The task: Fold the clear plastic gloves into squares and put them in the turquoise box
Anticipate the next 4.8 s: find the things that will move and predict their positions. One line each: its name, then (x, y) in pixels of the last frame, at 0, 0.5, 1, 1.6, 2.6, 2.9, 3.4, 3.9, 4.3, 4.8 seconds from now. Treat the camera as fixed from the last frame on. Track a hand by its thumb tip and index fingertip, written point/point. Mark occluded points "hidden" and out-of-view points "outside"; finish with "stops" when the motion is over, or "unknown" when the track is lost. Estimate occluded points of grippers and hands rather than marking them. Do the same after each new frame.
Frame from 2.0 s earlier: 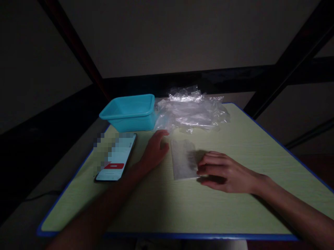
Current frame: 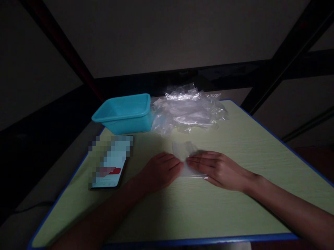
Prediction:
folded clear plastic glove: (187, 161) (187, 162) (187, 161) (189, 160) (187, 149) stops
left hand: (179, 168)/(180, 169) (175, 166)/(178, 166) (176, 164)/(179, 165) (176, 163)/(179, 166) (173, 157)/(173, 161) (173, 156)/(173, 149) (173, 155)/(170, 144) (167, 159)/(181, 151) (169, 159)/(181, 152) (168, 164)/(181, 152)
right hand: (198, 174)/(186, 165) (197, 171)/(188, 167) (199, 170)/(193, 169) (200, 168)/(198, 171) (193, 148)/(200, 156) (192, 147)/(198, 154) (193, 149)/(189, 135) (193, 149)/(188, 132) stops

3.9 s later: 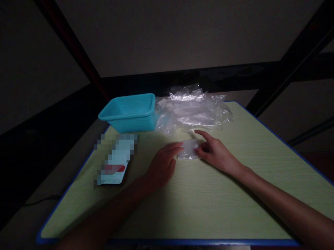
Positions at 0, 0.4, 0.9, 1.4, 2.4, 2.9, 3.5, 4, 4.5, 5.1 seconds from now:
left hand: (171, 158)/(185, 151) (172, 159)/(185, 152) (171, 164)/(184, 152) (170, 166)/(184, 153) (170, 165)/(185, 152) (169, 164)/(183, 153) (164, 159)/(177, 158) (165, 162)/(176, 153) (168, 164)/(179, 155) (166, 164)/(176, 160)
right hand: (197, 150)/(192, 132) (197, 150)/(192, 132) (197, 150)/(191, 133) (197, 151)/(191, 134) (190, 177)/(182, 148) (190, 177)/(182, 149) unknown

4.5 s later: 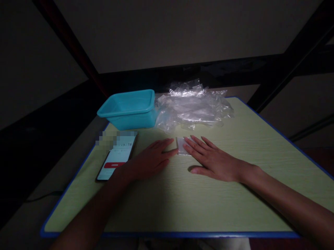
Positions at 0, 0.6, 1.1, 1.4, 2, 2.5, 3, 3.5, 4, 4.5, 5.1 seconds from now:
left hand: (168, 160)/(179, 152) (166, 161)/(176, 156) (178, 169)/(182, 149) (177, 173)/(182, 153) unknown

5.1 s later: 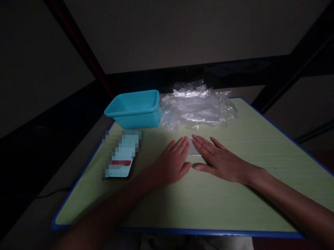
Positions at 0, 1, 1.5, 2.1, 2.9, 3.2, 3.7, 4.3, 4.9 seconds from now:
folded clear plastic glove: (192, 147) (194, 146) (195, 145) (201, 144) (200, 144) (202, 146) (202, 147) (199, 151) (199, 150)
left hand: (190, 165)/(190, 145) (184, 159)/(189, 140) (184, 159)/(190, 141) (186, 152)/(187, 150) (189, 151)/(184, 142) (191, 153)/(187, 143) (191, 154)/(186, 132) (192, 155)/(196, 150) (192, 156)/(192, 142)
right hand: (195, 169)/(192, 141) (204, 155)/(200, 155) (204, 153)/(198, 153) (207, 141)/(208, 146) (204, 143)/(201, 133) (200, 148)/(196, 141) (201, 148)/(195, 140) (199, 155)/(191, 144) (199, 155)/(192, 139)

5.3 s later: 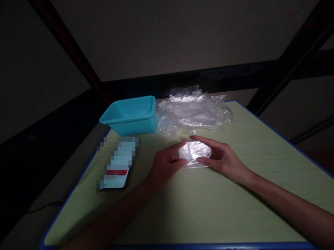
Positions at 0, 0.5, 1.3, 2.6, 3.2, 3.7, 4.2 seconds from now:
right hand: (197, 160)/(190, 137) (196, 162)/(188, 150) (196, 159)/(191, 137) (202, 148)/(209, 150) (202, 149)/(210, 142) (201, 152)/(212, 143) (198, 159)/(191, 145)

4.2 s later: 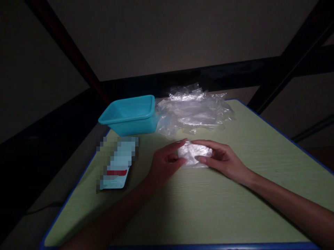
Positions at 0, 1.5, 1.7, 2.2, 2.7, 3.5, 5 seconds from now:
folded clear plastic glove: (195, 154) (195, 151) (195, 151) (196, 150) (195, 149) (196, 151) (138, 118)
left hand: (187, 160)/(186, 141) (185, 157)/(183, 136) (165, 135)/(159, 125) (135, 126)/(131, 120) (138, 128)/(133, 126) (142, 131)/(139, 133) (142, 129)/(140, 133)
right hand: (198, 159)/(191, 144) (197, 157)/(191, 140) (198, 156)/(191, 139) (197, 152)/(191, 139) (198, 151)/(192, 138) (196, 149)/(192, 143) (137, 114)/(134, 120)

